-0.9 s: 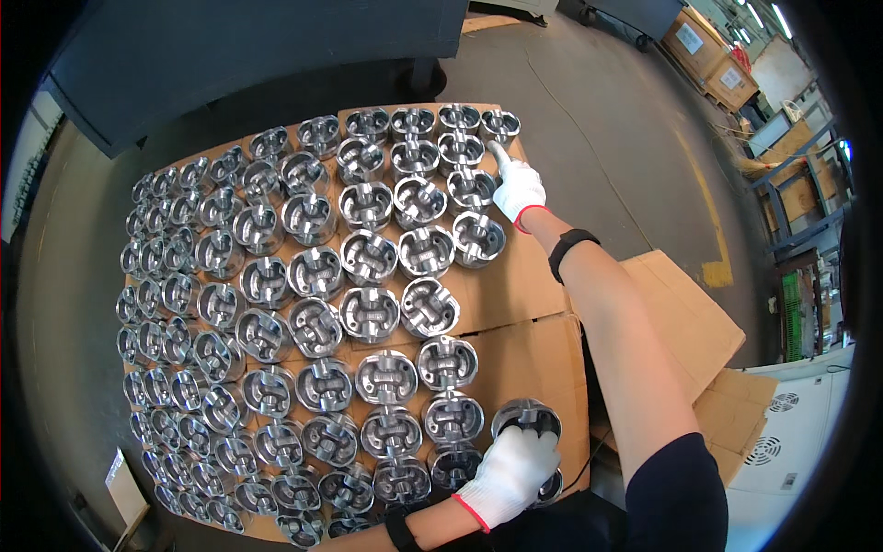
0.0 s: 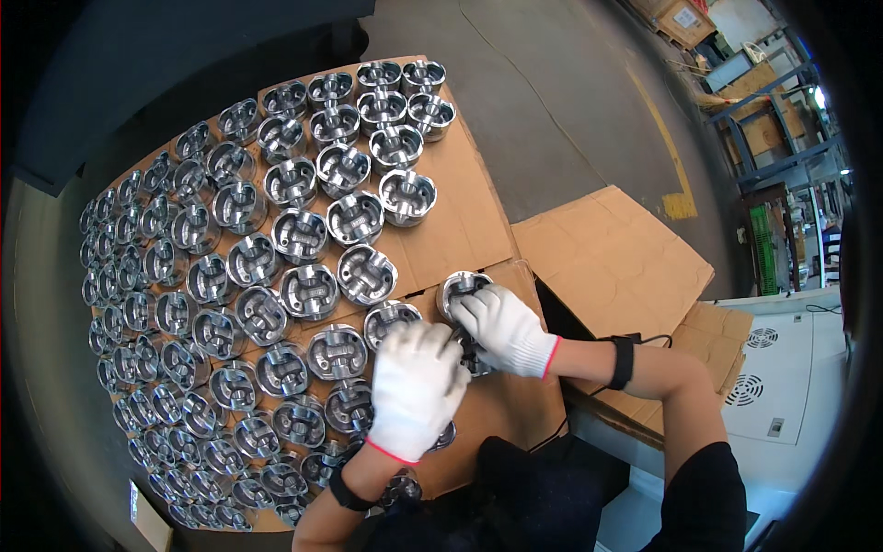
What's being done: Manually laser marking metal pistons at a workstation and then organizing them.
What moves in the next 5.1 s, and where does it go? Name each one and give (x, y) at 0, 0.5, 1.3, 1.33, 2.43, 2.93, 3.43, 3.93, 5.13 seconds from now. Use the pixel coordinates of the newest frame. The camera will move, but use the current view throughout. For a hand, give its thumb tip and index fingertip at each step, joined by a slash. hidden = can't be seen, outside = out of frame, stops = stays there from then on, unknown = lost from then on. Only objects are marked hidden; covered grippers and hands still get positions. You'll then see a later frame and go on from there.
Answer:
pair of metal pistons: (470, 322) (475, 254) (453, 180) (453, 180) hidden hidden hidden hidden hidden
left hand: (462, 370)/(453, 356) (403, 358)/(393, 330) outside outside outside outside unknown
right hand: (478, 342)/(457, 304) (484, 258)/(477, 240) (474, 418)/(483, 387) (480, 452)/(488, 422) outside unknown

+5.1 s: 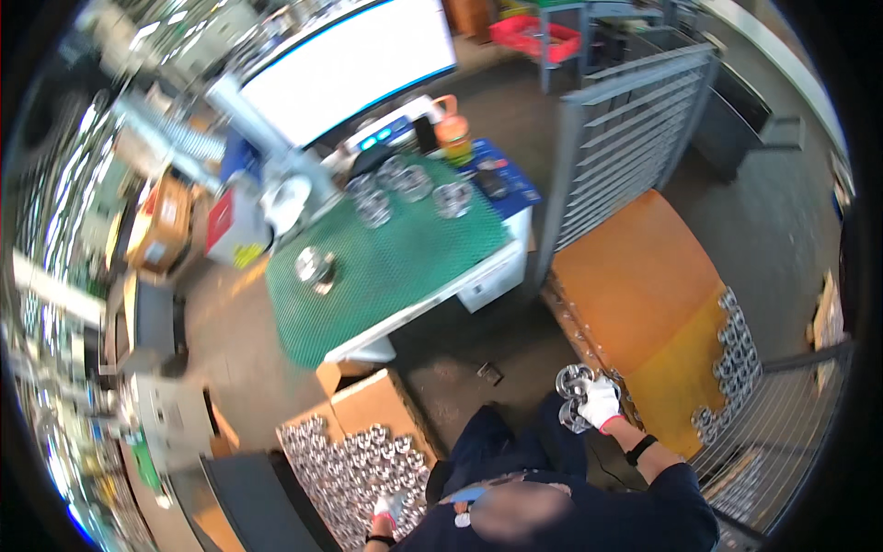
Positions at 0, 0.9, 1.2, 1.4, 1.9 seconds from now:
bunch of three metal pistons: (581, 396) (400, 243) (395, 233) stops
left hand: (402, 516)/(403, 518) (385, 340)/(344, 312) (384, 331)/(349, 311) (383, 337)/(344, 309) (370, 345)/(351, 326)
right hand: (583, 401)/(576, 386) (401, 252)/(399, 251) (403, 249)/(393, 241) (416, 283)/(405, 269) (547, 409)/(547, 399)

